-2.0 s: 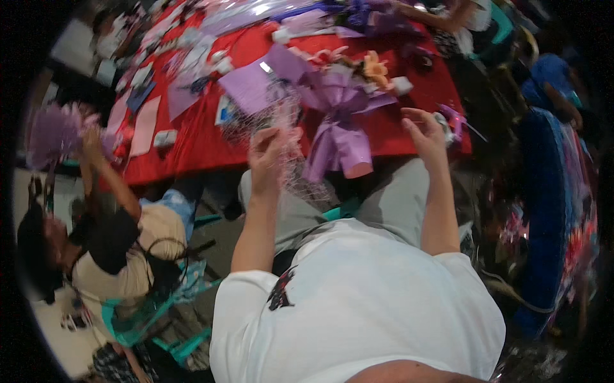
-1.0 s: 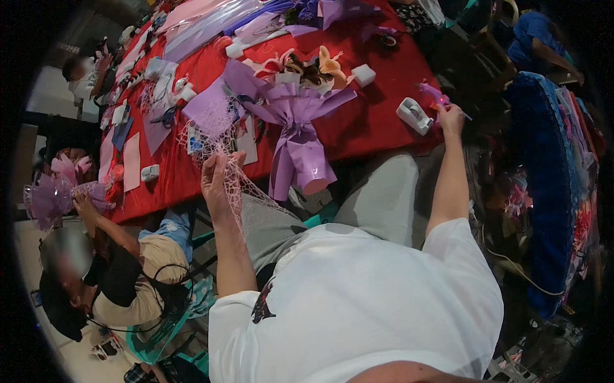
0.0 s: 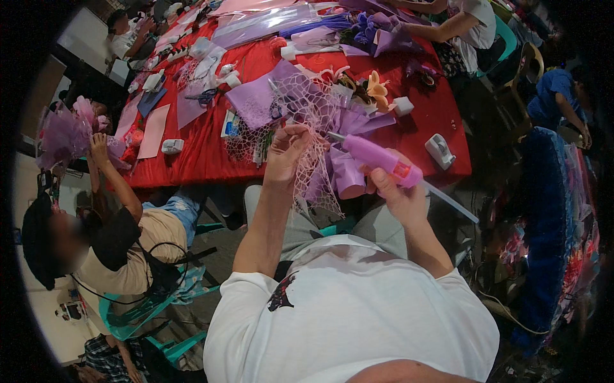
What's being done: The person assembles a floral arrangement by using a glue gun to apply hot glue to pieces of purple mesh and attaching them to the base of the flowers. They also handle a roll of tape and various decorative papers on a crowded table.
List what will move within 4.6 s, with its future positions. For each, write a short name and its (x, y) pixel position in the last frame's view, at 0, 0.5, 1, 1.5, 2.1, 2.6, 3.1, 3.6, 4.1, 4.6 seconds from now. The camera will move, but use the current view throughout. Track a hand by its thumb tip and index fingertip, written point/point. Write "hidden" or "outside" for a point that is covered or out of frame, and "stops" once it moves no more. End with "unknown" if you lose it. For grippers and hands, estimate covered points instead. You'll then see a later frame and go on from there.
pale purple mesh piece: (313, 137) (311, 147) (316, 150) (295, 151) (303, 149) (306, 149) (307, 149) (308, 146) stops
pink hot glue gun: (379, 159) (367, 170) (366, 171) (347, 169) (355, 168) (357, 167) stops
left hand: (303, 137)/(301, 130) (304, 152)/(300, 144) (306, 155)/(304, 146) (291, 158)/(287, 149) (297, 157)/(292, 147) (299, 155)/(296, 145) (300, 154)/(296, 145) (303, 152)/(292, 132) (302, 151)/(287, 126) (304, 149)/(285, 123)
right hand: (371, 172)/(369, 166) (358, 181)/(360, 174) (355, 183)/(360, 177) (336, 184)/(344, 175) (339, 181)/(351, 177) (342, 181)/(352, 174) (342, 182)/(349, 173) (345, 179)/(349, 168) stops

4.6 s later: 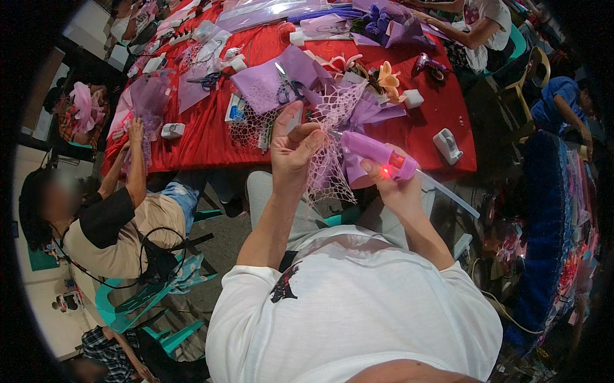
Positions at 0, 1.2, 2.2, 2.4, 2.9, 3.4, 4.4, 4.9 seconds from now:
pale purple mesh piece: (327, 130) (330, 133) (331, 134) (332, 134) (320, 134) (351, 139) (365, 140) (365, 140)
pink hot glue gun: (377, 153) (374, 155) (374, 154) (375, 154) (400, 144) (399, 136) (397, 143) (396, 147)
left hand: (319, 134)/(299, 106) (325, 145)/(314, 127) (327, 139)/(318, 133) (327, 137)/(322, 131) (316, 136)/(313, 128) (345, 143)/(343, 132) (360, 143)/(364, 135) (361, 148)/(359, 138)
right hand: (362, 164)/(365, 151) (359, 169)/(365, 158) (362, 167)/(371, 165) (363, 167)/(374, 163) (382, 158)/(391, 151) (375, 145)/(379, 137) (369, 147)/(376, 141) (372, 148)/(378, 143)

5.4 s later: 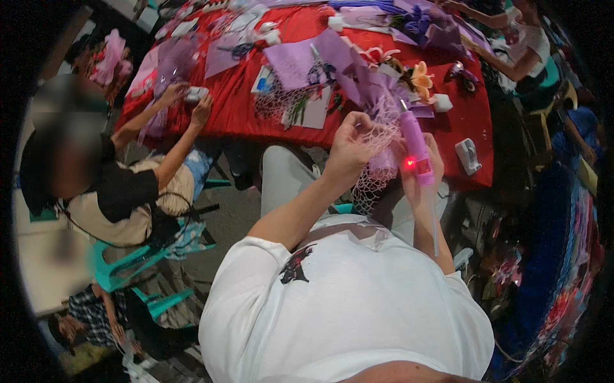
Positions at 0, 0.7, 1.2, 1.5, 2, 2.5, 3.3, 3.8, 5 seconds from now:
pale purple mesh piece: (382, 137) (342, 118) (347, 121) (370, 127) (380, 135) (371, 134) (354, 122) stops
pink hot glue gun: (415, 146) (419, 134) (401, 129) (409, 134) (414, 135) (401, 137) (400, 155) (402, 155) (399, 160)
left hand: (382, 139)/(369, 124) (335, 114)/(329, 112) (340, 121)/(335, 112) (366, 132)/(357, 124) (376, 140)/(371, 129) (371, 139)/(362, 128) (349, 125)/(343, 109) stops
right hand: (396, 148)/(400, 139) (406, 140)/(408, 137) (389, 138)/(394, 131) (385, 134)/(391, 129) (387, 139)/(393, 134) (378, 143)/(389, 135) (379, 165)/(390, 157) (382, 163)/(394, 155) (378, 168)/(387, 157)

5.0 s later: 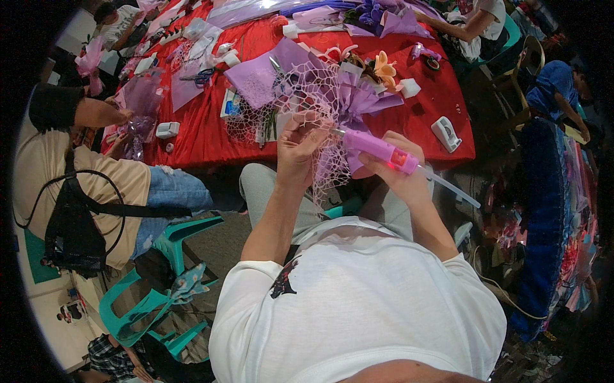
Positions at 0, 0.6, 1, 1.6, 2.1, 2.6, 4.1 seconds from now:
pale purple mesh piece: (328, 126) (334, 126) (323, 124) (350, 125) (330, 116) (282, 118) (336, 133)
pink hot glue gun: (379, 150) (371, 155) (373, 154) (389, 128) (412, 119) (443, 105) (417, 108)
left hand: (323, 129)/(315, 116) (325, 134)/(320, 120) (321, 127)/(316, 120) (349, 130)/(341, 119) (332, 121)/(322, 114) (269, 111)/(270, 105) (333, 138)/(320, 125)
right hand: (360, 163)/(367, 150) (362, 174)/(375, 156) (360, 168)/(373, 151) (371, 133)/(375, 128) (397, 121)/(403, 116) (443, 119)/(449, 107) (346, 136)/(346, 126)

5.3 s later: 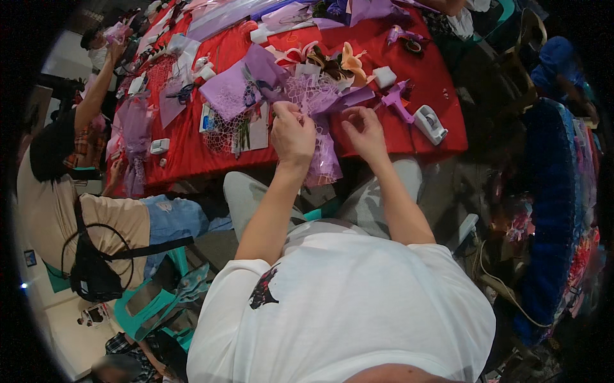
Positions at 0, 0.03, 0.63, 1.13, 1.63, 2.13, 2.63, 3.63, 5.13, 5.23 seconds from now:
pale purple mesh piece: (313, 117) (314, 117) (315, 123) (317, 125) (318, 125) (315, 124) (319, 124) (300, 126) (293, 129) (293, 129)
pink hot glue gun: (396, 99) (396, 99) (396, 99) (396, 99) (396, 99) (396, 99) (398, 97) (412, 82) (337, 117) (335, 118)
left hand: (304, 116)/(291, 107) (305, 116)/(292, 108) (309, 125)/(294, 113) (313, 128)/(303, 117) (315, 128)/(310, 122) (308, 127)/(299, 119) (309, 126)/(296, 118) (294, 118)/(277, 119) stops
right hand: (345, 123)/(347, 114) (347, 123)/(347, 114) (347, 137)/(327, 123) (341, 135)/(326, 118) (342, 134)/(327, 117) (368, 110)/(375, 112) (402, 123)/(403, 120) (411, 99)/(417, 86) (327, 131)/(331, 118) (325, 130)/(329, 117)

